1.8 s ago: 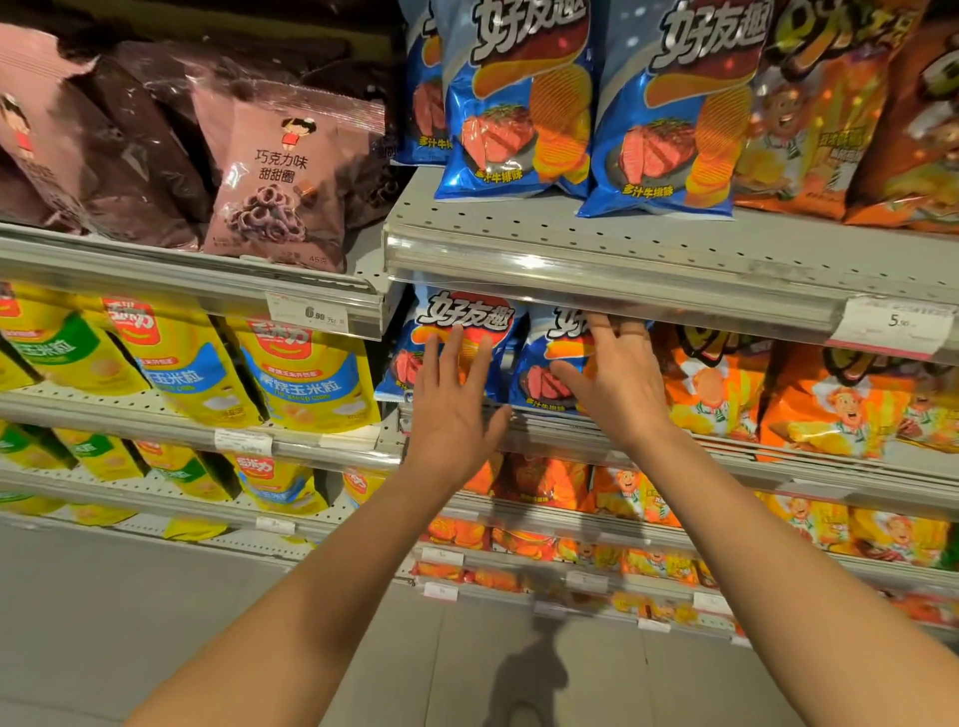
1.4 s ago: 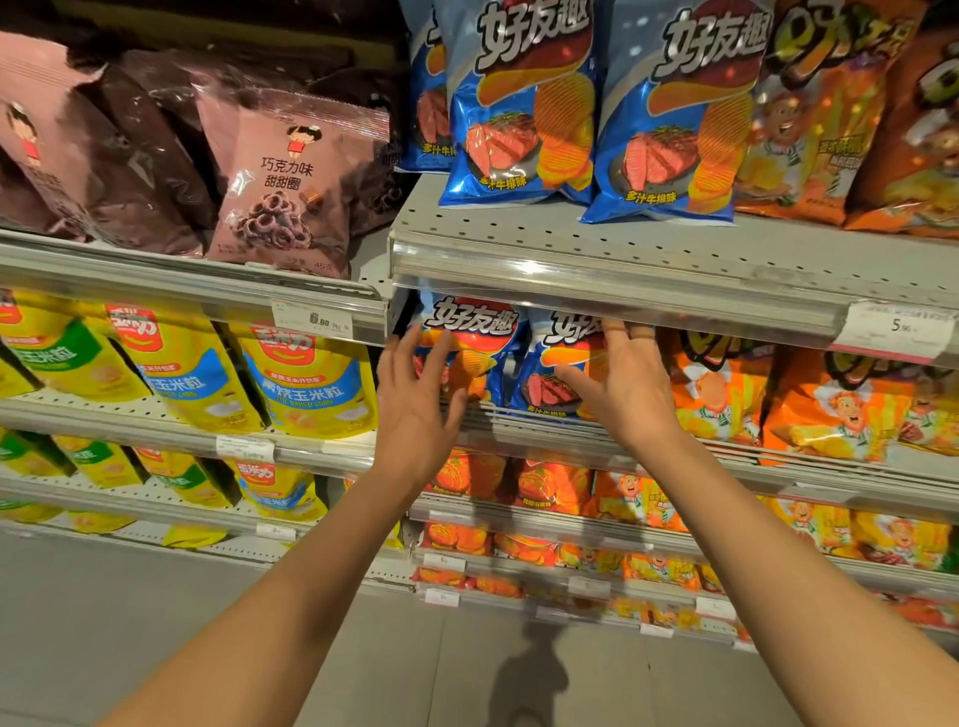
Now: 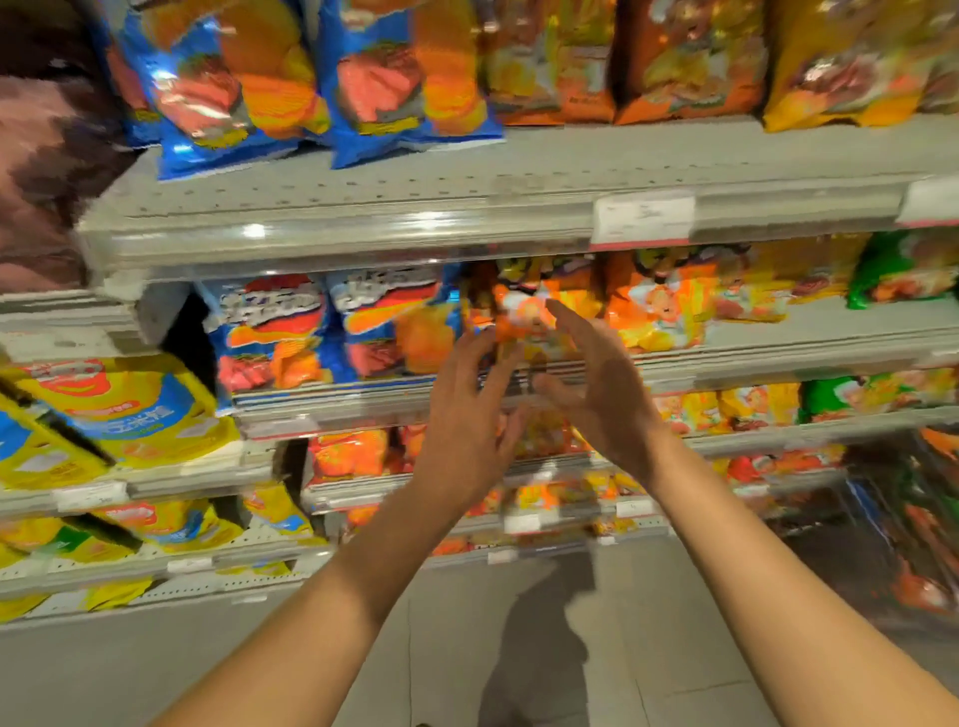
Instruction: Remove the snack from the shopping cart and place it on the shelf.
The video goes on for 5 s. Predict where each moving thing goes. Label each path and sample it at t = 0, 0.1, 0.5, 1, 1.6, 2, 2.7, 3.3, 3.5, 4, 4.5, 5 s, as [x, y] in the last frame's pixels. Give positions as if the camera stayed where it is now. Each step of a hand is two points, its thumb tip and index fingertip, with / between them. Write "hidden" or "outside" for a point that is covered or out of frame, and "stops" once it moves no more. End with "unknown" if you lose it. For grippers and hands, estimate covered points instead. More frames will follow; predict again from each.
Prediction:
orange potato stick bag: hidden outside outside outside outside outside outside outside outside outside outside [958, 482]
left hand: [531, 405]/[527, 351] [580, 403]/[581, 349] [958, 452]/[956, 407] outside outside outside/[957, 445] outside outside outside outside outside outside
right hand: [549, 379]/[565, 309] [607, 385]/[628, 315] outside outside outside outside outside outside outside outside outside outside

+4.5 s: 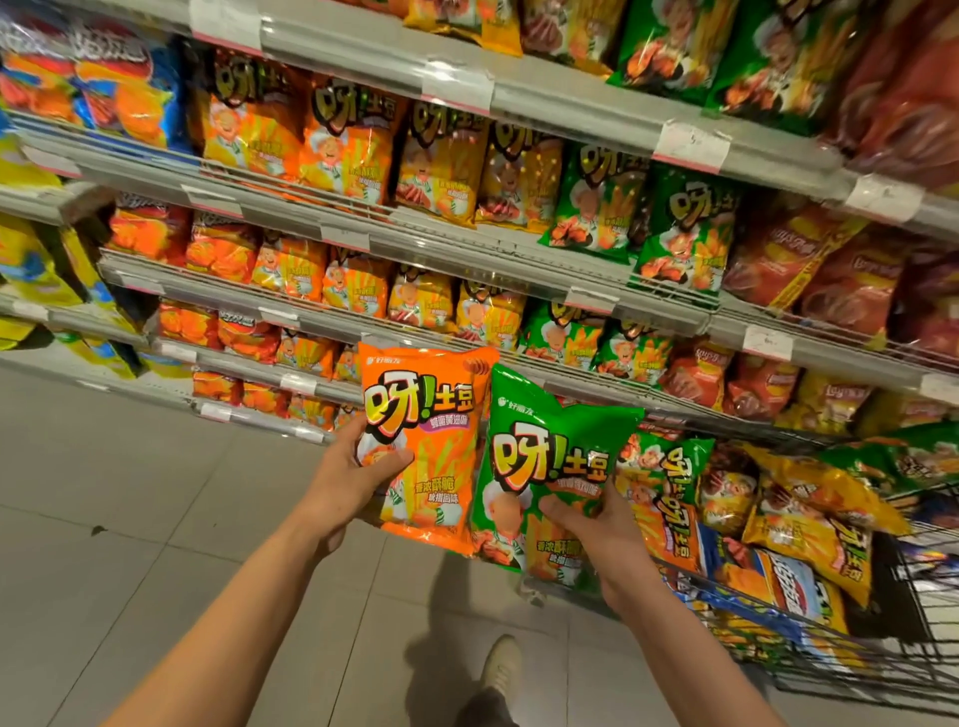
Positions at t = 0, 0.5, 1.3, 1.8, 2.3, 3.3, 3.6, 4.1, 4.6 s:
orange potato stick bag: [424, 444] [452, 319] [498, 211] [499, 215] [495, 204] [230, 172] [139, 68] outside outside
green potato stick bag: [551, 477] [578, 344] [597, 238] [588, 247] [588, 226] stops
left hand: [415, 452]/[402, 419] [448, 317]/[439, 292] [495, 191]/[488, 179] [496, 189]/[486, 177] [490, 190]/[478, 165] [232, 182]/[240, 148] [154, 62]/[162, 73] outside outside
right hand: [539, 499]/[563, 472] [586, 342]/[606, 327] [626, 216]/[639, 205] [611, 223]/[633, 216] [602, 213]/[617, 194] [329, 150]/[329, 133] [283, 4]/outside outside outside

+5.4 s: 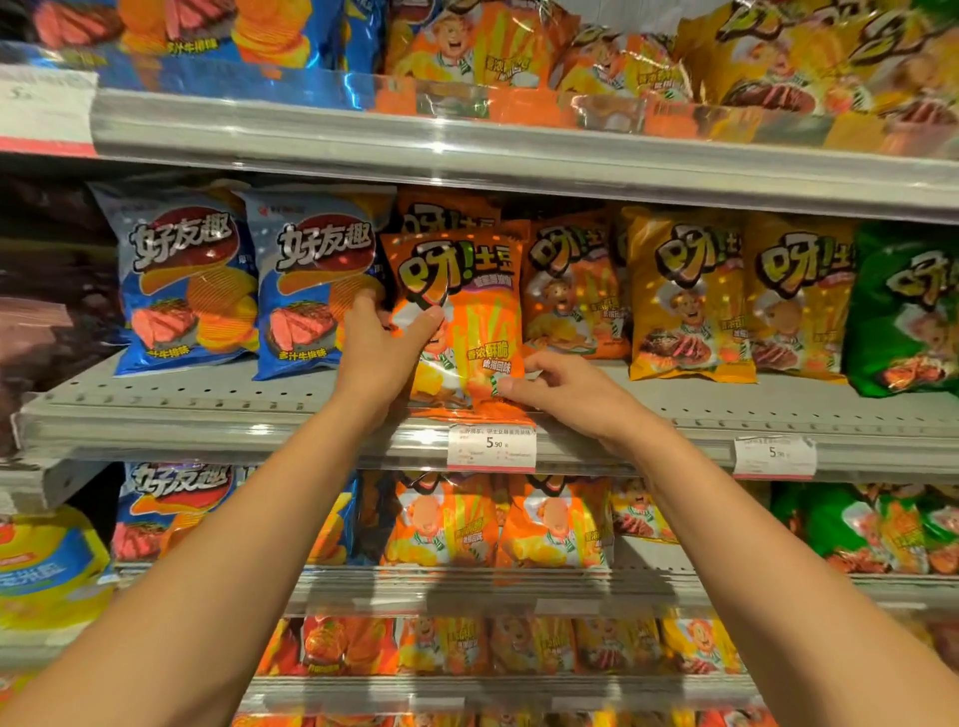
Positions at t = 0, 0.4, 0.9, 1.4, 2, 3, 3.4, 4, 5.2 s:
left hand: [439, 311]/[392, 291] [464, 363]/[443, 304] [626, 414]/[610, 345] outside outside outside outside outside outside
right hand: [496, 378]/[504, 388] [493, 377]/[506, 383] [655, 443]/[664, 377] outside outside outside outside outside outside

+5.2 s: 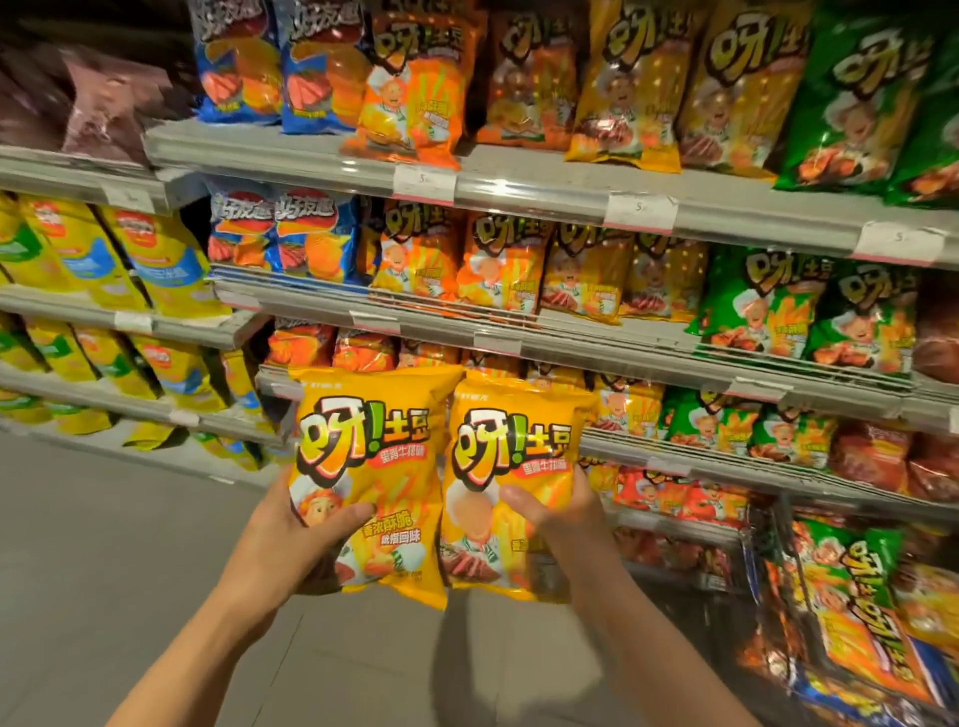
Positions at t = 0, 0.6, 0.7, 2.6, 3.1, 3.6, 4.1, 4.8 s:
yellow potato stick bag: [372, 480] [412, 410] [430, 415] [556, 347] [559, 336] [562, 325] [603, 269] [596, 271]
yellow potato stick bag: [512, 487] [555, 478] [562, 487] [672, 268] [669, 278] [679, 279] [689, 285] [689, 285]
left hand: [370, 509]/[346, 478] [418, 426]/[426, 389] [433, 431]/[432, 393] [553, 363]/[536, 327] unknown
right hand: [497, 489]/[525, 461] [523, 468]/[582, 449] [533, 475]/[590, 457] [682, 265]/[696, 249] [674, 288]/[683, 273] [650, 297]/[657, 273] [609, 303]/[639, 251] [601, 307]/[626, 262]

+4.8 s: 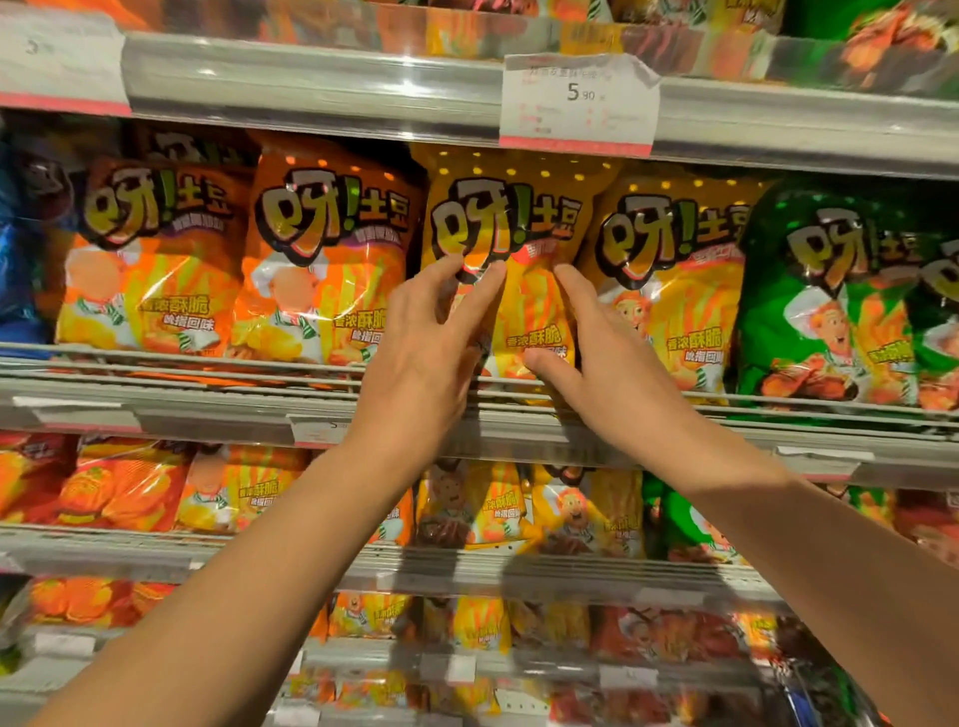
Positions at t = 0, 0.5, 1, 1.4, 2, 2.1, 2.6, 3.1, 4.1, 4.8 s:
blue steak-flavor chip bag: hidden outside outside outside outside outside outside outside [621, 343] [529, 92]
left hand: [458, 354]/[486, 263] [620, 491]/[620, 399] outside outside outside outside outside outside unknown
right hand: [523, 343]/[557, 256] [693, 520]/[719, 423] outside outside outside outside outside outside unknown

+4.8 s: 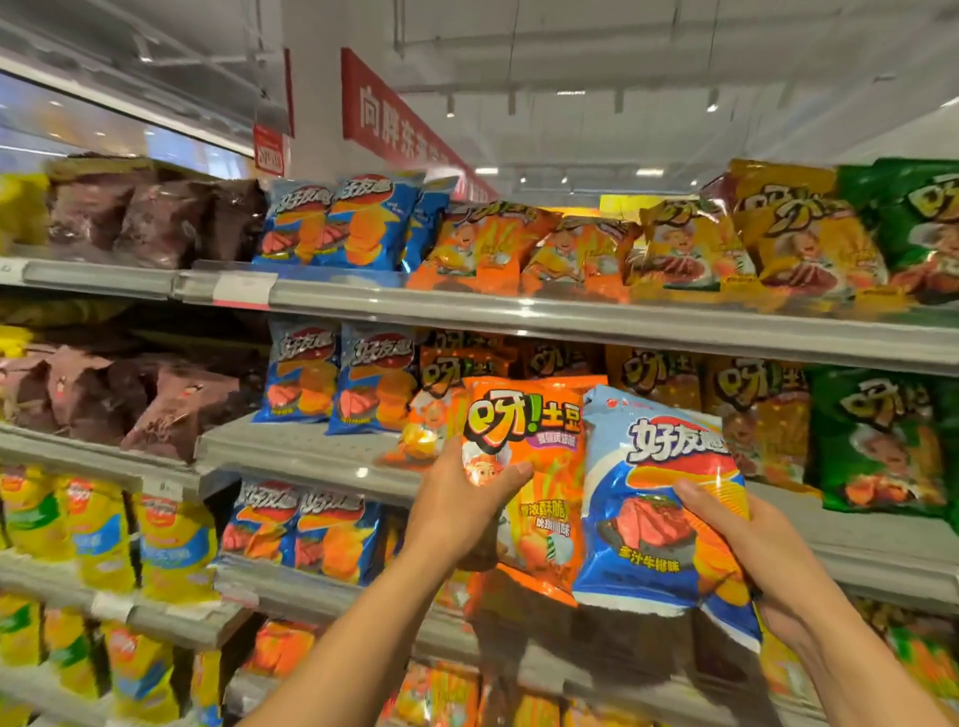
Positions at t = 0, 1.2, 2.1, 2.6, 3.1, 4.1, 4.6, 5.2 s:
orange potato stick bag: [527, 480] [554, 416] stops
blue steak-flavor chip bag: [662, 507] [627, 416] [355, 400] [337, 371] [332, 377] [336, 380] stops
left hand: [529, 462]/[494, 432] [556, 428]/[534, 385] [316, 453]/[316, 418] [285, 459]/[290, 441] [311, 431]/[313, 388] [346, 499]/[362, 446] [356, 479]/[362, 421] [354, 480]/[369, 450]
right hand: [680, 492]/[680, 506] [641, 404]/[640, 410] [366, 388]/[388, 392] [350, 366]/[373, 364] [354, 374]/[394, 350] [354, 383]/[373, 332] [362, 371]/[380, 335] [379, 411]/[426, 351]

